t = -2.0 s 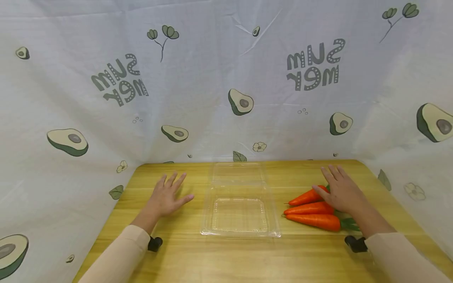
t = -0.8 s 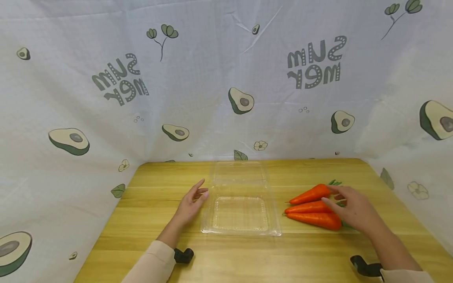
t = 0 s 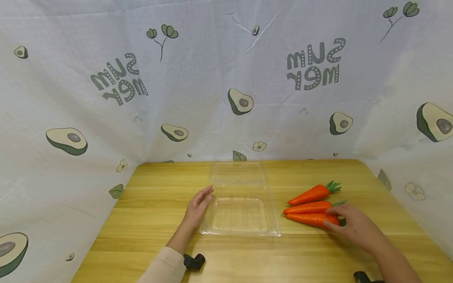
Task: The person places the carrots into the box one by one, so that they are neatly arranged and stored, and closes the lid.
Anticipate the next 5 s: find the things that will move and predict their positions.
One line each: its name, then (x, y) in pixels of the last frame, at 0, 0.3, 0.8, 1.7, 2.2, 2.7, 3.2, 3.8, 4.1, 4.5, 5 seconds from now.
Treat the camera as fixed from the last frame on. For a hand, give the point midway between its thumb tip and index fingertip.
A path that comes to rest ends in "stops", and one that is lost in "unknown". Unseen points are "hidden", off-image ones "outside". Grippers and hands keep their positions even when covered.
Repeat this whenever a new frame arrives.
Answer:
orange carrot with green top: (317, 220) (317, 219) (317, 219) (316, 218) (316, 215) (312, 206) (304, 203) (293, 202) (285, 200) (276, 199) (261, 201)
right hand: (333, 221) (335, 223) (334, 223) (334, 225) (333, 220) (331, 213) (323, 210) (312, 207) (304, 203) (294, 203) (280, 204)

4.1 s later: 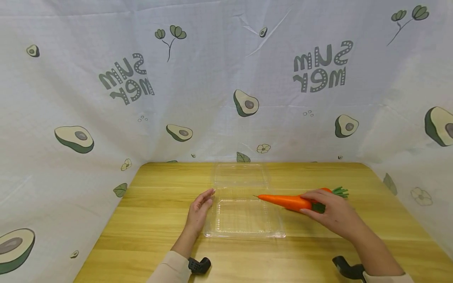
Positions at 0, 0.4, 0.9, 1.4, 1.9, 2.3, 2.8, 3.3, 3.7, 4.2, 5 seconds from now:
orange carrot with green top: (290, 202) (281, 201) (266, 203) (253, 211) (248, 220) stops
right hand: (310, 206) (300, 205) (285, 206) (271, 213) (264, 221) (262, 225) (262, 224) (266, 221) (282, 209) (307, 203) (333, 209)

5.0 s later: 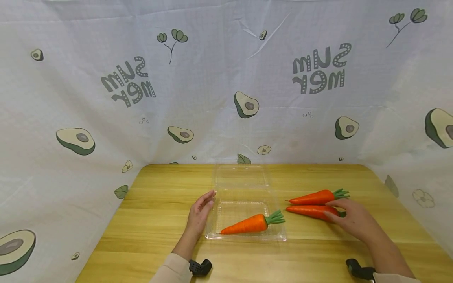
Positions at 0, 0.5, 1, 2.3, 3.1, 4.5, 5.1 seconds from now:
orange carrot with green top: (317, 211) (318, 210) (317, 211) (312, 202) (306, 193) (264, 196) (249, 206)
right hand: (334, 211) (336, 212) (336, 215) (332, 205) (326, 198) (284, 196) (267, 204)

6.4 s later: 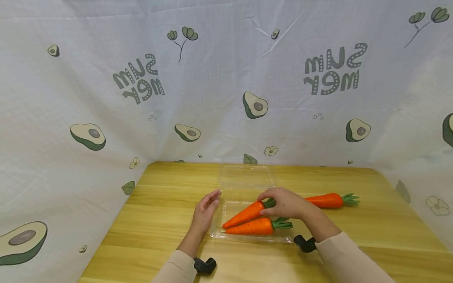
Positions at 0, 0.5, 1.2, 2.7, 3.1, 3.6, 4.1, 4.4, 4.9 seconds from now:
orange carrot with green top: (326, 201) (326, 201) (326, 201) (323, 199) (319, 189) (302, 181) (272, 184) (261, 189) (251, 196)
right hand: (267, 210) (273, 206) (311, 192) (341, 202) (336, 193) (319, 185) (292, 186) (280, 188) (269, 193)

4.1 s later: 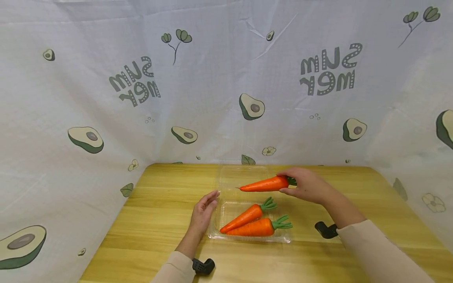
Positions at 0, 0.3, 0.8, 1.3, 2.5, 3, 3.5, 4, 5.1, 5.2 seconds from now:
orange carrot with green top: (269, 185) (258, 189) (248, 196) (244, 203) stops
left hand: (225, 197) (225, 197) (225, 197) (225, 197) (222, 195) (215, 182) (225, 185) stops
right hand: (289, 186) (278, 189) (267, 194) (262, 198) (278, 181) (292, 180) (284, 187) stops

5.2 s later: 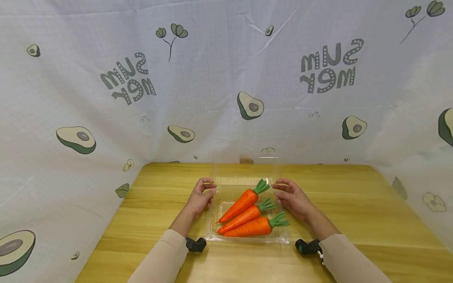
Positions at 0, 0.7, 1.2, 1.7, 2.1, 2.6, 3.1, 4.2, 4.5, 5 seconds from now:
orange carrot with green top: (253, 228) (253, 228) (253, 228) (253, 228) (253, 228) (251, 214) (248, 204) (248, 199) stops
orange carrot with green top: (244, 217) (244, 217) (244, 217) (244, 217) (244, 217) (242, 206) (247, 196) (248, 192) stops
orange carrot with green top: (242, 204) (242, 204) (242, 204) (242, 204) (242, 204) (241, 192) (245, 185) (245, 181) stops
clear plastic box with hinged lid: (247, 212) (249, 214) (248, 216) (249, 217) (249, 214) (247, 199) (249, 193) stops
left hand: (222, 187) (221, 190) (220, 193) (215, 206) (218, 217) (219, 208) (221, 201) stops
right hand: (285, 189) (290, 188) (288, 195) (296, 207) (295, 211) (296, 202) (295, 199) (292, 206) stops

